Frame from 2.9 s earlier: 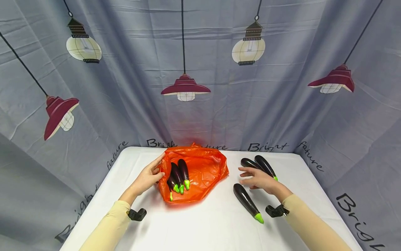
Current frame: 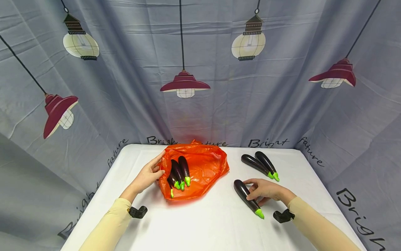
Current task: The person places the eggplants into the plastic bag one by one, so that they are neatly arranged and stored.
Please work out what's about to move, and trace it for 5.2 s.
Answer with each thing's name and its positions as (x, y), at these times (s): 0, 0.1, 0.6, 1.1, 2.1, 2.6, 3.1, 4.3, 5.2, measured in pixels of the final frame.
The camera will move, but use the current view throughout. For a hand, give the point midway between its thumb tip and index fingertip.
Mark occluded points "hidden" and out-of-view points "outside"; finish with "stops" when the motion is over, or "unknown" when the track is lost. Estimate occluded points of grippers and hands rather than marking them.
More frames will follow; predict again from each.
purple eggplant with green stem: (247, 197) (247, 197) (248, 197) (248, 198) (249, 197) (249, 196) (248, 189) (239, 177) (230, 167)
right hand: (249, 191) (249, 191) (249, 192) (249, 193) (250, 191) (251, 190) (251, 183) (243, 171) (236, 162)

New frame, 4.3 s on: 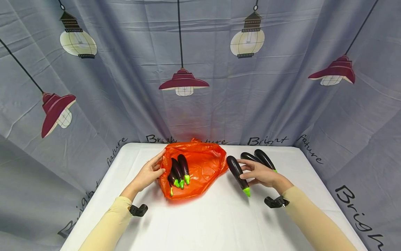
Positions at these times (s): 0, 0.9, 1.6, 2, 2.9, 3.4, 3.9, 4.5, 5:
purple eggplant with green stem: (238, 175) (230, 166) (220, 165) (215, 166) (202, 164) (198, 164) (196, 165) stops
right hand: (242, 169) (235, 161) (226, 160) (220, 161) (207, 158) (204, 158) (201, 158) (199, 159) (197, 160)

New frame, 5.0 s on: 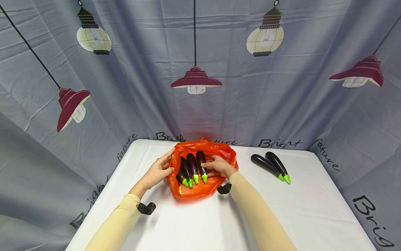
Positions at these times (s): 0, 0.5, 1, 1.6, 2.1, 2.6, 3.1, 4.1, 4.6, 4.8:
right hand: (206, 160) (206, 162) (205, 162) (209, 161) (214, 159) (222, 160) (233, 162) (254, 162) (270, 157) (278, 156)

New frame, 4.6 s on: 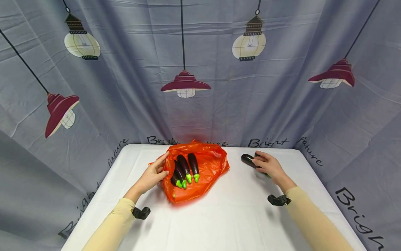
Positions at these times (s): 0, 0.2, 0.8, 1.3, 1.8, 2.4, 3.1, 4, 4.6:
purple eggplant with green stem: (266, 162) (266, 162) (266, 162) (266, 162) (266, 162) (266, 162) (266, 163) (274, 167) (274, 167)
right hand: (259, 156) (266, 154) (275, 153) (277, 155) (276, 156) (275, 159) (275, 162) (282, 166) (280, 166)

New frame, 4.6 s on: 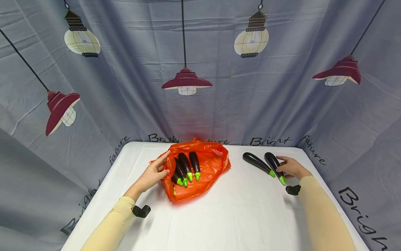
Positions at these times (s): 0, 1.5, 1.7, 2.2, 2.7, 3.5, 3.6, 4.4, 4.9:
purple eggplant with green stem: (276, 167) (268, 157) (266, 157) (260, 155) (248, 157) (228, 167) (226, 166) (211, 168) (207, 165)
right hand: (283, 165) (275, 155) (273, 155) (267, 154) (256, 155) (235, 164) (233, 164) (217, 165) (212, 162)

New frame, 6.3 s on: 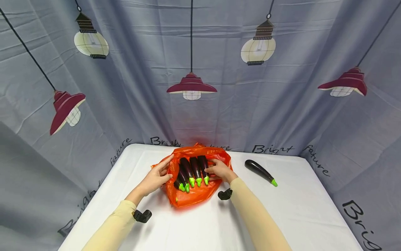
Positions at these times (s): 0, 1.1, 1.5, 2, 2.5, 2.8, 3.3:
left hand: (177, 165) (177, 165) (177, 165) (174, 166) (170, 167) (168, 167) (162, 167)
right hand: (209, 165) (209, 167) (214, 166) (229, 165) (263, 158) (277, 161) (273, 167)

